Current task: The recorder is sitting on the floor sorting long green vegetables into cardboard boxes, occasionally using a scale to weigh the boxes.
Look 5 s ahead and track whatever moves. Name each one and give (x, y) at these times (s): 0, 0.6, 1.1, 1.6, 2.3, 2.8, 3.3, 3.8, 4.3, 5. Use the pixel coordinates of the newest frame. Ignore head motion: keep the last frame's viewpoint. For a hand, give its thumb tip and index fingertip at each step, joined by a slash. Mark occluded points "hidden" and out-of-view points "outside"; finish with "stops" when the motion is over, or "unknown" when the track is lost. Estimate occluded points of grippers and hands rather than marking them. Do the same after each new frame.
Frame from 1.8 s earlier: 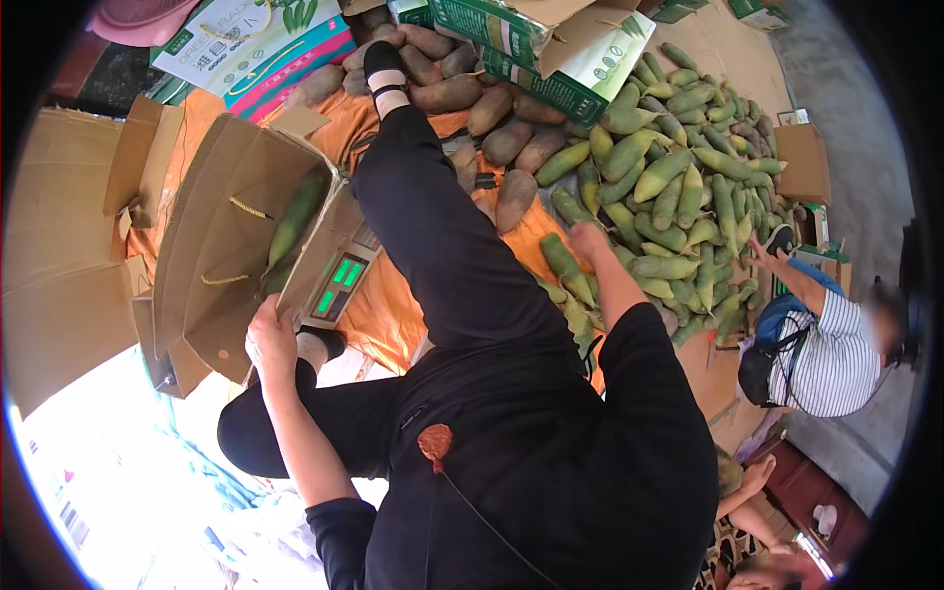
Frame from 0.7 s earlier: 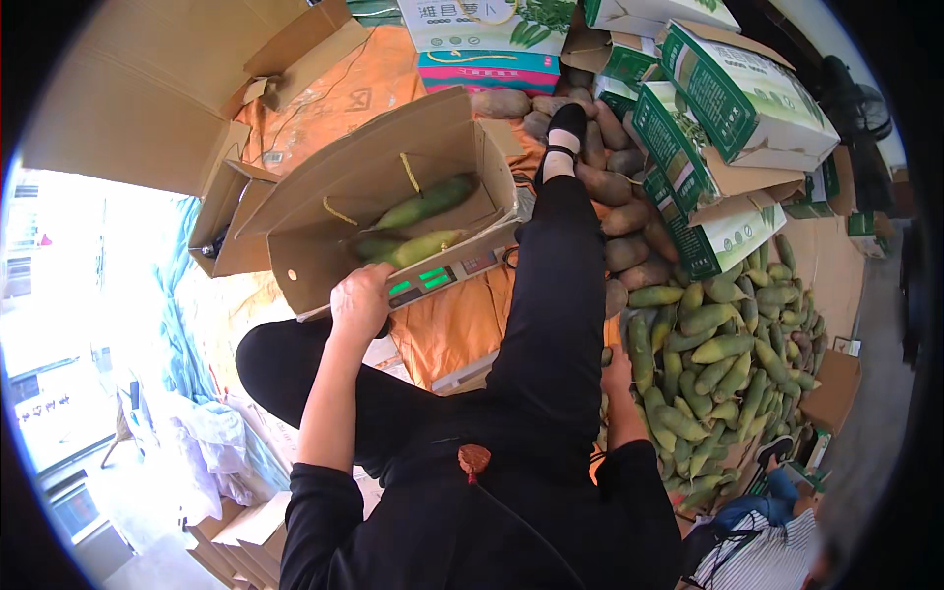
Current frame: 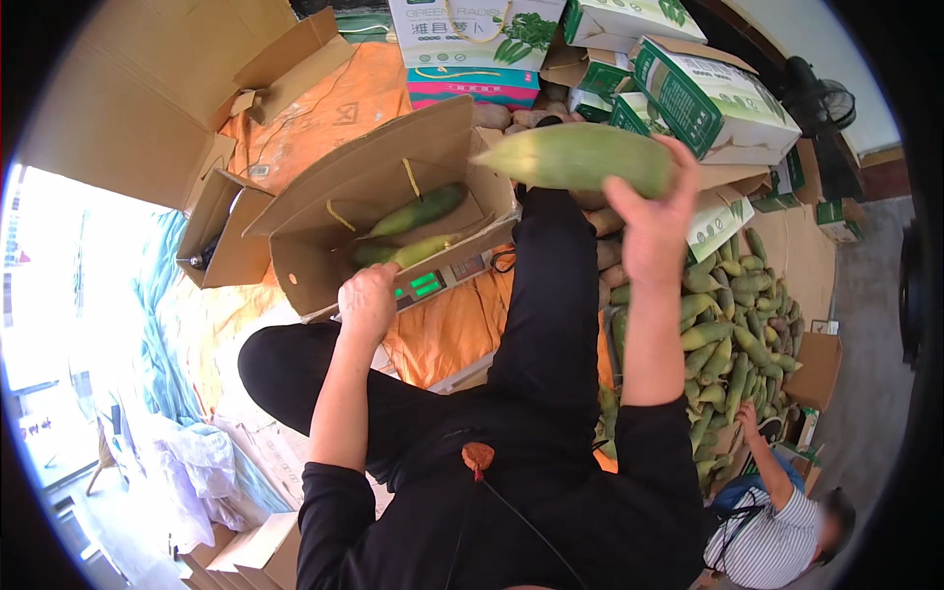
green radish with pale tip: (575, 158) (456, 219) stops
small green radish: hidden hidden (649, 387) (664, 386) (569, 139) (344, 256) (365, 230) stops
long green radish: (629, 342) (629, 342) (629, 342) (629, 342) (629, 342) (629, 342) (629, 342) (623, 328) (606, 353) (636, 295)
left hand: (388, 283)/(395, 275) (388, 280)/(388, 265) (382, 280)/(384, 264) (384, 282)/(383, 265) (381, 291)/(376, 274) (382, 287)/(376, 280) (376, 289)/(371, 277) (371, 292)/(367, 283) (375, 297)/(372, 286) (380, 291)/(378, 282)
right hand: (611, 184)/(658, 141) (538, 198)/(548, 179) (646, 383)/(652, 368) (654, 396)/(659, 387) (545, 178)/(559, 106) (367, 245)/(363, 204) (618, 269)/(622, 260) (618, 334)/(628, 319) (594, 348)/(609, 328) (649, 286)/(667, 269)

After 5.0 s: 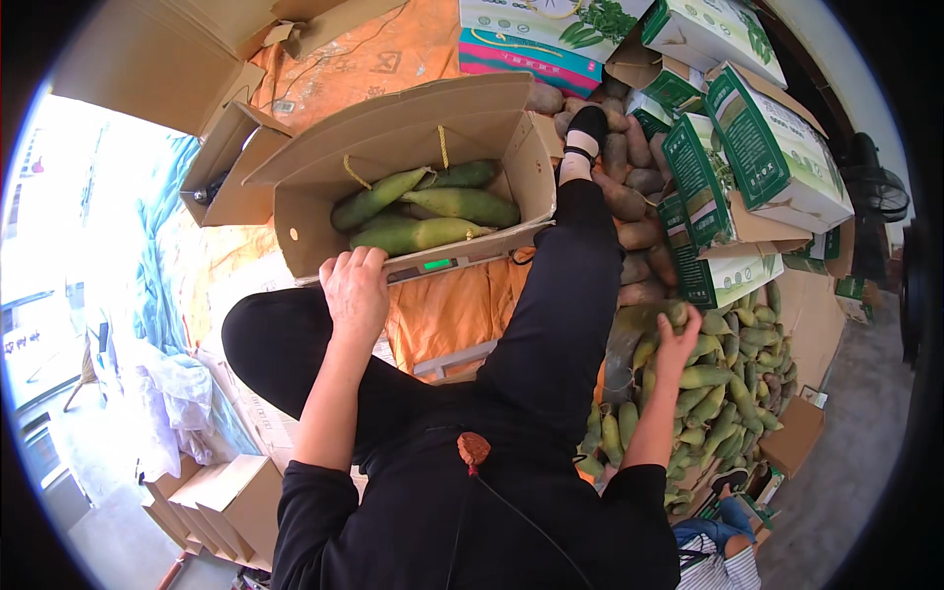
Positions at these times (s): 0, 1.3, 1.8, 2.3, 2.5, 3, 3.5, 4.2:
long green radish: (646, 320) (461, 188) stops
curved green radish: hidden hidden hidden hidden (560, 400) (602, 369) (633, 185) (412, 211)
right hand: (662, 318)/(684, 305) (614, 307)/(624, 305) (575, 353)/(600, 341) (548, 400)/(561, 394) (547, 390)/(558, 381) (601, 378)/(603, 369) (655, 256)/(667, 210) (590, 177)/(592, 152)

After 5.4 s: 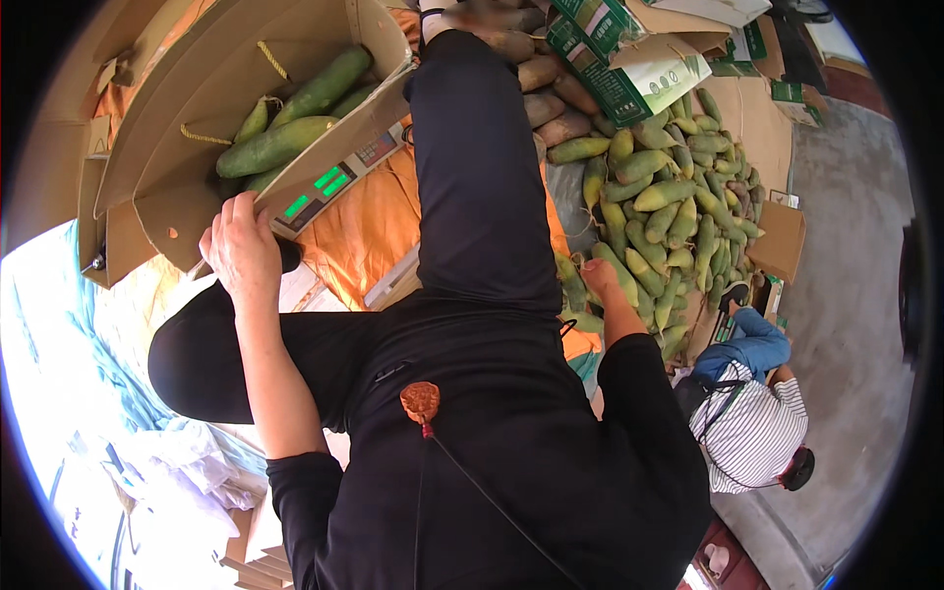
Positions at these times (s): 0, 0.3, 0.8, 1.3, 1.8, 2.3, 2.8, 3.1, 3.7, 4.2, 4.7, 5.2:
cardboard box with yellow rope handles: (251, 125) (273, 104) (262, 119) (255, 118) (249, 122) (252, 126) (255, 122) (252, 124) (237, 134) (261, 123) (267, 111) (110, 205)
yellow-green radish with root: hidden (586, 302) (588, 295) (590, 288) (610, 94) outside (334, 107) stops
left hand: (261, 212)/(252, 197) (263, 207)/(256, 192) (263, 214)/(256, 200) (265, 212)/(260, 200) (270, 208)/(264, 199) (272, 206)/(267, 197) (270, 211)/(262, 193) (273, 205)/(262, 184) (223, 220)/(203, 200) (173, 223)/(167, 252) (176, 219)/(183, 240) (100, 332)/(112, 340)
right hand: (582, 270)/(585, 267) (573, 283)/(575, 277) (537, 263)/(536, 265) (573, 247)/(568, 251) (705, 71)/(684, 65) unknown

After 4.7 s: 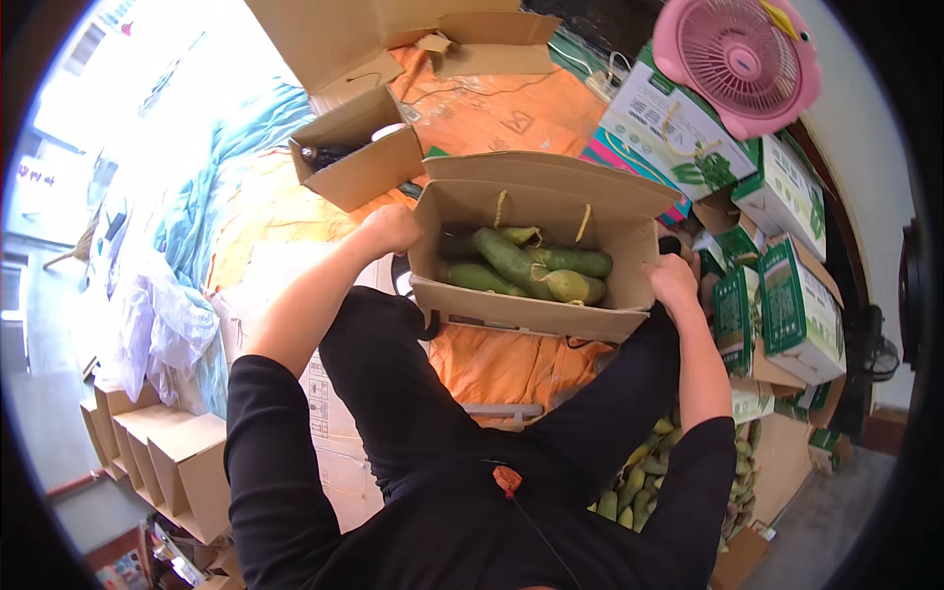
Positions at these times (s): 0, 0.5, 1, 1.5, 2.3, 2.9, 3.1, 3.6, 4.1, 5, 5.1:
cardboard box with yellow rope handles: (534, 248) (417, 175) (256, 341) (317, 449) (329, 418) (329, 418) hidden hidden hidden hidden hidden
green and white cardboard box: (799, 313) (799, 313) (799, 313) (799, 313) (799, 313) (799, 313) (799, 310) (795, 304) (803, 313) (796, 268) (773, 237)
left hand: (415, 231)/(402, 248) (285, 209)/(281, 224) (200, 407)/(201, 411) (281, 481)/(284, 481) (214, 362)/(215, 356) (211, 290)/(211, 279) (299, 236)/(300, 219) (771, 291)/(796, 263) (783, 345)/(811, 311) (779, 332)/(848, 268) (741, 339)/(781, 254)
right hand: (644, 267)/(653, 269) (581, 163)/(599, 170) (343, 284)/(351, 280) (368, 413)/(368, 405) (492, 199)/(496, 201) (802, 304)/(825, 318) (806, 342)/(790, 355) (785, 344)/(771, 344) (787, 356)/(768, 345) (748, 338)/(743, 309) (737, 309)/(729, 284)

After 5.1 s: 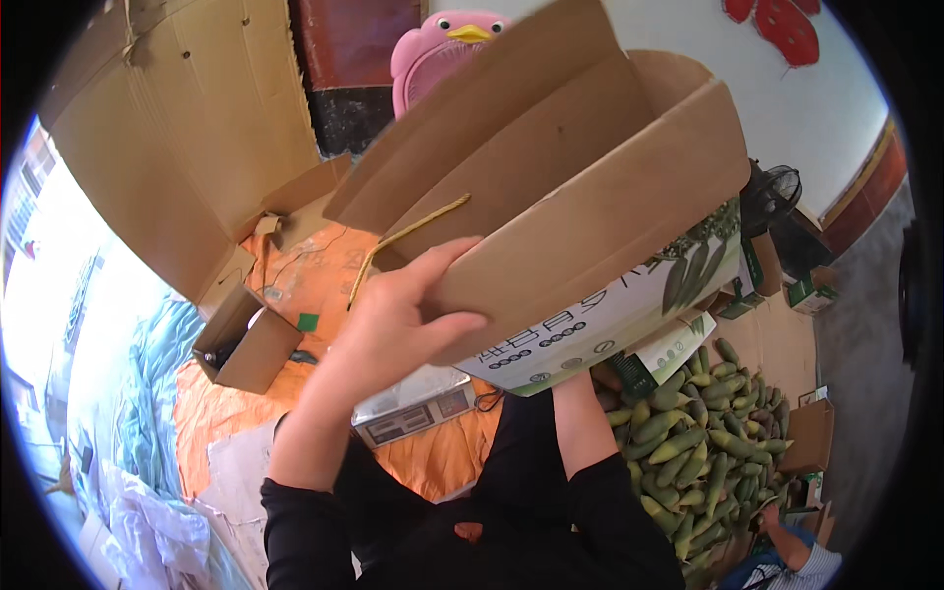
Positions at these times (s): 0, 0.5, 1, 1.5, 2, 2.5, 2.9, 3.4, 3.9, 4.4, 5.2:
green and white cardboard box: (553, 214) (382, 282) (389, 332) (379, 330) (376, 326) (367, 337) (378, 346) (383, 343) (375, 345) (372, 348) (373, 334)
green radish with pale tip: hidden hidden hidden (656, 422) (656, 422) (657, 422) (658, 423) (618, 419) (445, 333) hidden hidden
left hand: (474, 327)/(469, 244) (367, 360)/(370, 342) (371, 397)/(374, 385) (370, 402)/(372, 372) (366, 393)/(360, 379) (356, 401)/(351, 394) (361, 407)/(362, 401) (365, 406)/(365, 400) (369, 405)/(367, 397) (366, 405)/(363, 398) (358, 401)/(357, 391)
right hand: (577, 288)/(560, 274) (585, 296)/(578, 291) (564, 413)/(562, 411) (539, 475)/(537, 478) (545, 471)/(544, 474) (634, 433)/(649, 442) (645, 428)/(659, 437) (615, 441)/(619, 429) (489, 354)/(466, 315) (414, 343)/(404, 330) (550, 482)/(550, 474)

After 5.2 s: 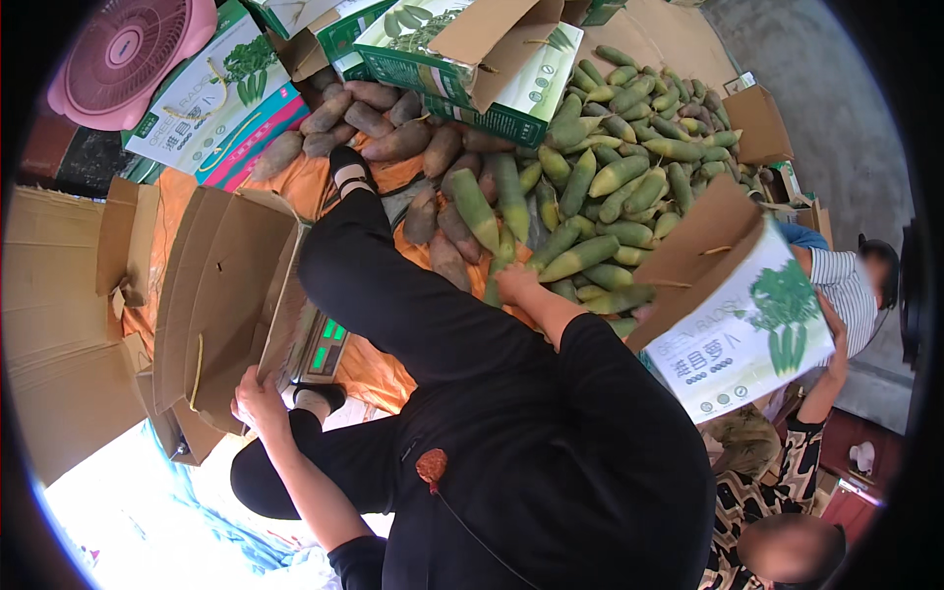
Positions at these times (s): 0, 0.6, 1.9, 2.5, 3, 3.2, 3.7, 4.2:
slender green radish: (510, 195) (510, 195) (250, 224) hidden hidden hidden (307, 263) (307, 263)
long green radish: (578, 258) (578, 258) (578, 258) (578, 258) (578, 258) (578, 258) (491, 277) (392, 205)
right hand: (505, 288)/(500, 280) (519, 244)/(529, 234) (310, 226)/(288, 194) (232, 343)/(218, 327) (531, 236)/(528, 230) (546, 276)/(540, 271) (559, 265)/(547, 255) (482, 160)/(476, 119)

